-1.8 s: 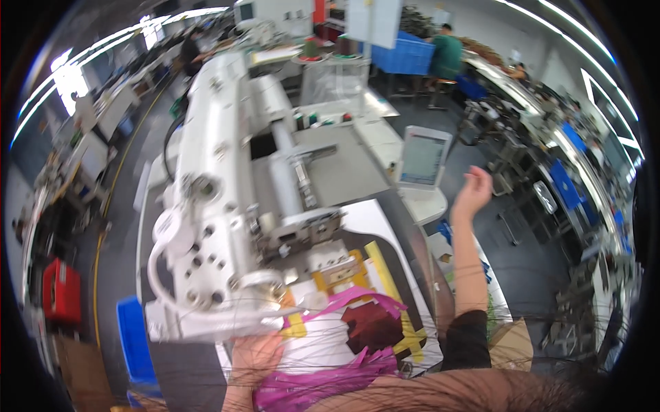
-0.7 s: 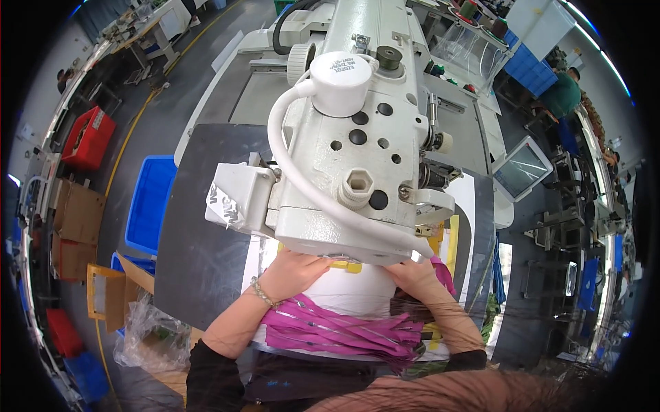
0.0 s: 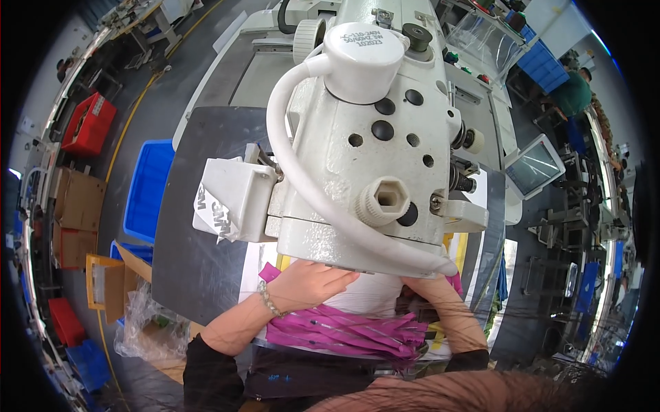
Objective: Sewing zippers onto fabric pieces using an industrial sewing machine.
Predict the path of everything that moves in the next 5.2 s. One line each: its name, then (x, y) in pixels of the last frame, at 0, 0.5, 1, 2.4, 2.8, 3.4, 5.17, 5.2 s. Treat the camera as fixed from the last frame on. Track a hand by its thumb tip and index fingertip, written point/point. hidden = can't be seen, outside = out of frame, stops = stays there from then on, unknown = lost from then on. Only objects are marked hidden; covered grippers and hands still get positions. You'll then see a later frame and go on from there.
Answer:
pink zipper with dark end tab: (452, 278) (454, 273) (443, 263) (444, 261) (452, 271) hidden (426, 250) (426, 251)
left hand: (338, 283)/(355, 273) (339, 285)/(356, 273) (319, 281)/(341, 278) (328, 285)/(353, 275) (337, 280)/(361, 268) (338, 292)/(346, 286) (337, 254)/(351, 241) (336, 254)/(351, 242)
right hand: (395, 266)/(384, 252) (398, 267)/(385, 251) (393, 266)/(380, 254) (394, 269)/(381, 256) (393, 264)/(385, 256) (396, 271)/(385, 259) (371, 266)/(363, 246) (371, 266)/(363, 245)

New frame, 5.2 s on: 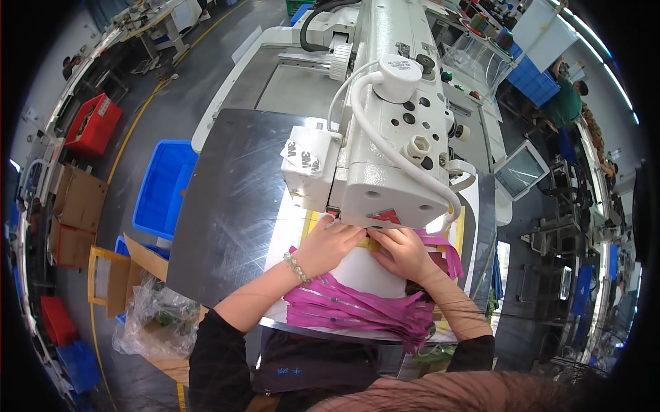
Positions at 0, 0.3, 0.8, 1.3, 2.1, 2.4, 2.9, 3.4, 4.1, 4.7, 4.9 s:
left hand: (349, 242)/(362, 231) (349, 244)/(358, 234) (356, 252)/(359, 227) (350, 247)/(348, 233) (360, 260)/(358, 228) (361, 254)/(357, 226) (364, 266)/(366, 232) (356, 260)/(357, 228) (348, 243)/(355, 226) stops

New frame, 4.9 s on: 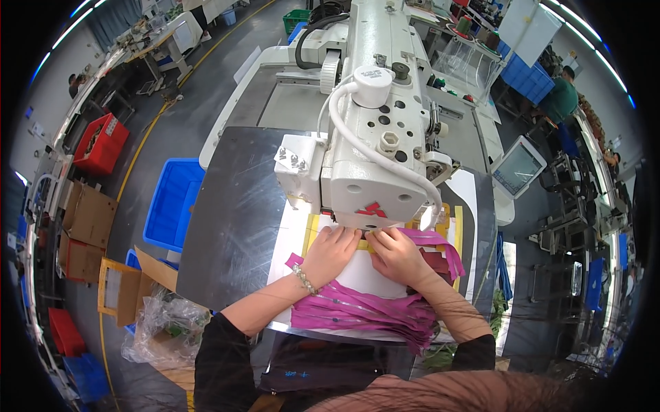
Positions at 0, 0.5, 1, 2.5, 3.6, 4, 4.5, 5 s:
pink zipper with dark end tab: (422, 237) (422, 237) (420, 236) (431, 226) (427, 241) (425, 241) (428, 260) (444, 279)
left hand: (348, 249)/(356, 231) (348, 248)/(356, 232) (346, 247)/(353, 230) (352, 237)/(348, 214) (349, 253)/(336, 219) (348, 252)/(341, 241) (344, 244)/(337, 241) (354, 251)/(345, 244)
right hand: (377, 254)/(370, 235) (375, 254)/(369, 236) (375, 252)/(368, 235) (381, 248)/(376, 233) (387, 214)/(395, 201) (379, 237)/(385, 230) (375, 250)/(370, 235) (410, 298)/(407, 292)

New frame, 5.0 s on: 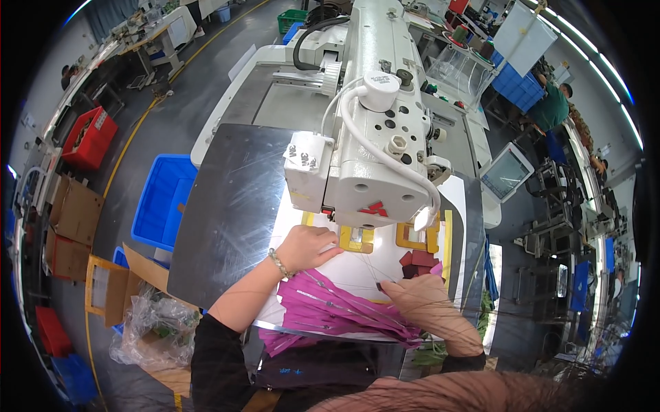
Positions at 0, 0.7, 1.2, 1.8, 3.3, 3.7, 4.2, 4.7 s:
pink zipper with dark end tab: (429, 277) (422, 284) (306, 326) (342, 320) (332, 310) (334, 311) (334, 308) (333, 300)
left hand: (340, 252)/(331, 245) (349, 253)/(343, 237) (332, 298)/(341, 299) (340, 307)/(354, 281) (335, 299)/(346, 251) (338, 299)/(347, 250) (337, 297)/(346, 250) (336, 280)/(339, 242)
right hand: (397, 296)/(394, 290) (425, 321)/(412, 291) (309, 372)/(296, 329) (358, 296)/(356, 300) (348, 288)/(349, 292) (341, 295)/(349, 294) (343, 293)/(350, 293) (342, 296)/(345, 284)

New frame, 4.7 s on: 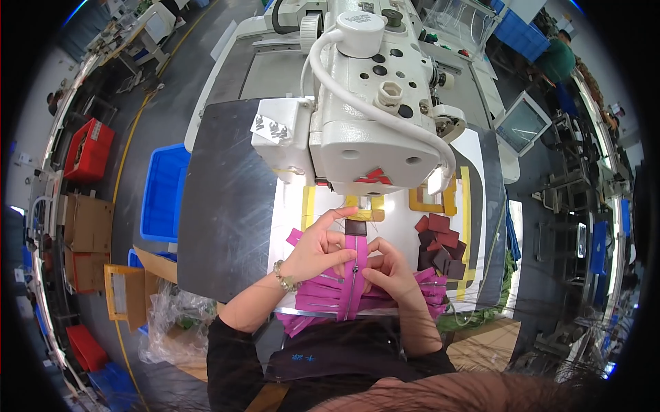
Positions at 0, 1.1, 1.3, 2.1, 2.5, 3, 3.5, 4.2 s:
pink zipper with dark end tab: (354, 273) (357, 271) (356, 273) (353, 275) (248, 243) (225, 196) stops
left hand: (354, 254)/(354, 210) (355, 271)/(359, 212) (355, 272)/(359, 211) (349, 296)/(358, 271) (229, 255)/(228, 250) (277, 337)/(276, 330) (307, 318)/(316, 302) (332, 314)/(342, 297)
right hand: (361, 270)/(364, 256) (363, 267)/(368, 235) (363, 269)/(370, 231) (362, 270)/(369, 224) (365, 279)/(361, 247) (384, 360)/(373, 356) (450, 265)/(460, 250) (438, 273)/(447, 254)

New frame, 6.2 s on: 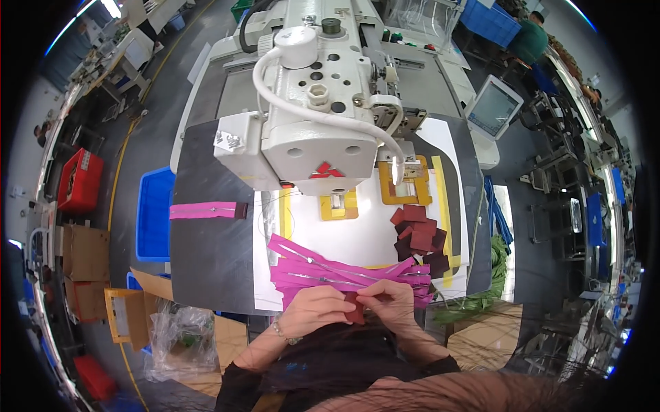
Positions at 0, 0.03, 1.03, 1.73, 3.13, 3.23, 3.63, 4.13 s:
small dark maroon fabric piece: (354, 307) (353, 305) (344, 278) (345, 273) (351, 284) (348, 276) stops
left hand: (345, 320)/(352, 306) (346, 317)/(352, 303) (340, 280)/(332, 280) (341, 274)/(331, 275) (349, 291)/(336, 289) (347, 286)/(340, 286) (344, 285)/(346, 281) (341, 279)/(338, 281)
right hand: (357, 299)/(357, 294) (357, 297)/(358, 292) (345, 291)/(347, 277) (347, 282)/(349, 277) (356, 290)/(361, 288) (353, 283)/(359, 282) (349, 283)/(356, 286) (348, 284)/(356, 287)

